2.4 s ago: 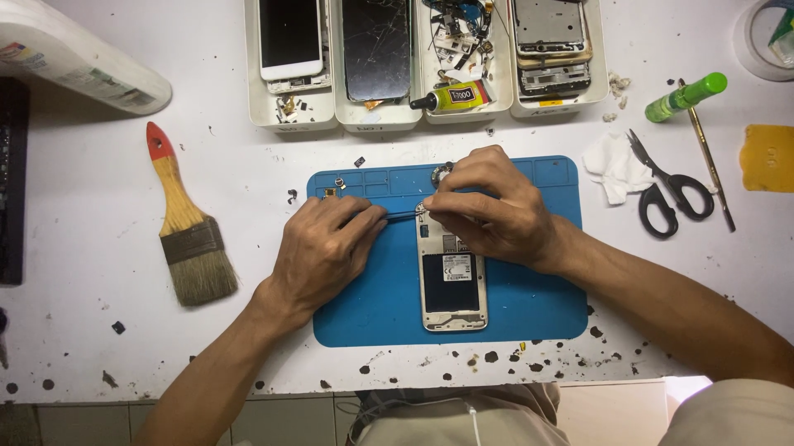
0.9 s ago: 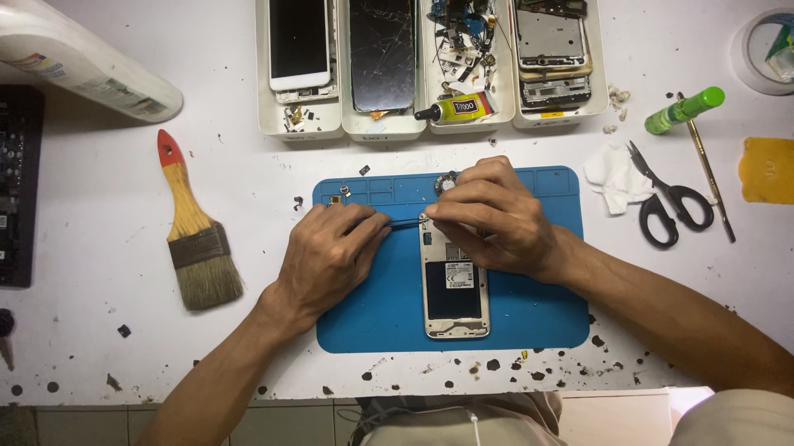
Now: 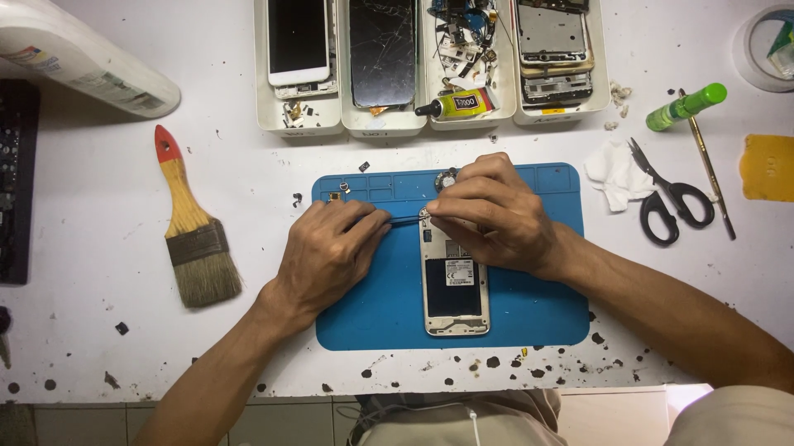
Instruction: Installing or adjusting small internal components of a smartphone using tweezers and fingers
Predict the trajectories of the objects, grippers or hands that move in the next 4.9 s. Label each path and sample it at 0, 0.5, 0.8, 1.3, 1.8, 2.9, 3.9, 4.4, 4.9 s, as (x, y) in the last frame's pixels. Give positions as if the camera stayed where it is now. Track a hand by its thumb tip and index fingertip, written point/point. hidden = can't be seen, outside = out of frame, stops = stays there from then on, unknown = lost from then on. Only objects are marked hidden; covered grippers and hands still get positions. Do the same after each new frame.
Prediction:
right hand: (434, 214)/(427, 210) (434, 218)/(429, 214) (436, 216)/(426, 214) (439, 215)/(432, 200) (437, 213)/(428, 209) (436, 214)/(429, 210) (436, 218)/(429, 212) (438, 215)/(431, 211) (445, 200)/(445, 187)

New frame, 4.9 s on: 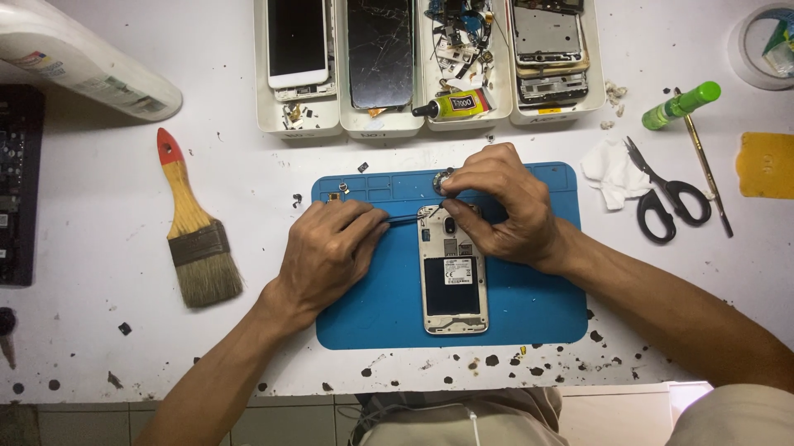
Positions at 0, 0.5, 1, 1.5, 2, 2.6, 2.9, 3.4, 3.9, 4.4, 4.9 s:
dark fine-tip tweezers: (391, 221) (390, 222) (358, 208) (344, 198) (344, 199) (347, 200) (347, 199) (346, 201) (346, 202) (383, 258) (385, 253)
small precision screwdriver: (444, 203) (450, 194) (450, 192) (449, 187) (450, 184) (449, 183) (448, 183) (449, 181) (452, 178) (482, 162) (506, 182)
left hand: (383, 219)/(386, 218) (381, 220)/(385, 216) (357, 204)/(361, 198) (338, 193)/(341, 188) (341, 195)/(343, 192) (343, 198)/(345, 193) (344, 197)/(346, 193) (343, 196)/(342, 193) (342, 198)/(342, 193) (385, 241)/(388, 239) (386, 264)/(399, 258)
right hand: (443, 198)/(442, 186) (455, 185)/(453, 170) (459, 183)/(456, 167) (457, 185)/(452, 169) (456, 184)/(451, 169) (453, 186)/(449, 170) (451, 185)/(449, 170) (451, 185)/(449, 170) (455, 182)/(450, 164) (485, 158)/(484, 146) (510, 180)/(517, 172)

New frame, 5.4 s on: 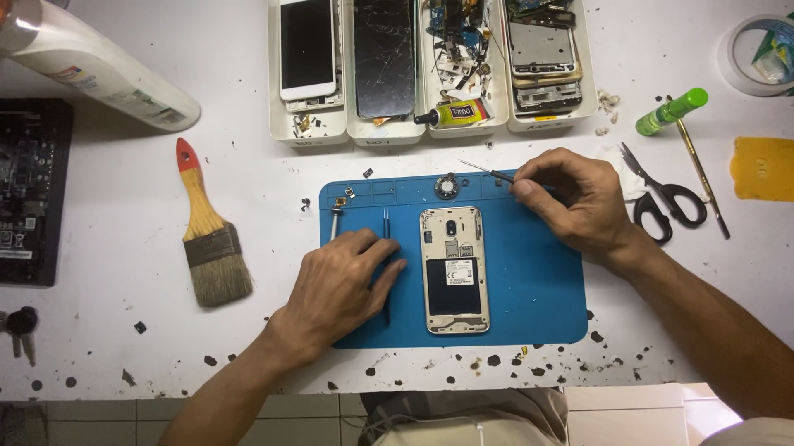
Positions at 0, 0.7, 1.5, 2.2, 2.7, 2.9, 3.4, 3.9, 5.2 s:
dark fine-tip tweezers: (386, 265) (390, 284) stops
small precision screwdriver: (507, 178) (500, 175) (489, 185) (486, 184) (494, 183) (496, 179) (486, 189) (489, 189) (490, 201)
left hand: (403, 260)/(397, 251) (409, 242)/(418, 216) (443, 236)/(444, 203) (442, 234)/(444, 201) (440, 233)/(444, 200) (440, 233)/(444, 202) (440, 232)/(444, 201) (440, 232)/(444, 201) (416, 267)/(436, 262)
right hand: (519, 186)/(518, 177) (510, 174)/(505, 167) (498, 183)/(496, 183) (500, 184)/(497, 180) (507, 182)/(502, 179) (509, 176)/(506, 176) (493, 188)/(491, 188) (500, 188)/(498, 189) (499, 191)/(484, 176)

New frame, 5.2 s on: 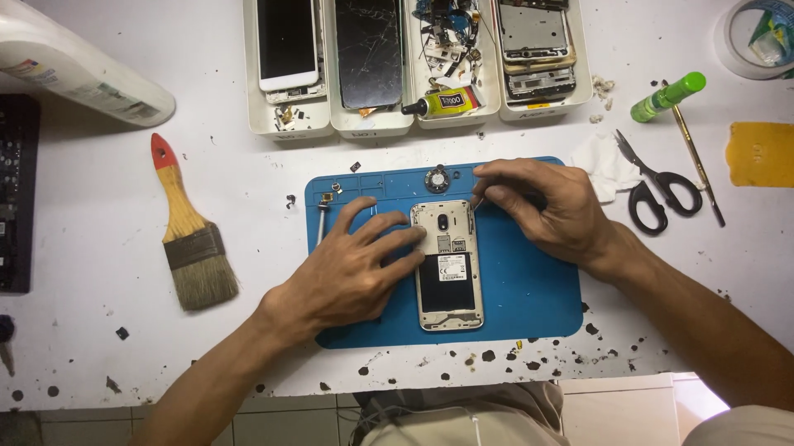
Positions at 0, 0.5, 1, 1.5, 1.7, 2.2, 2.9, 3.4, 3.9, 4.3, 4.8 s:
small precision screwdriver: (481, 195) (460, 217) (455, 223) hidden hidden hidden hidden hidden hidden hidden hidden
left hand: (406, 265)/(426, 259) (396, 258)/(424, 262) (399, 256)/(422, 261) (403, 256)/(422, 262) (403, 255)/(418, 260) (398, 238)/(405, 244) (405, 248)/(422, 251) (413, 245)/(431, 231) (450, 236)/(465, 194) (450, 240)/(456, 203) (454, 236)/(457, 199)
right hand: (490, 185)/(475, 169) (467, 205)/(458, 199) (462, 217)/(455, 210) (447, 235)/(433, 234) (454, 230)/(438, 230) (448, 236)/(437, 233) (447, 233)/(435, 231) (447, 233)/(440, 231) stops

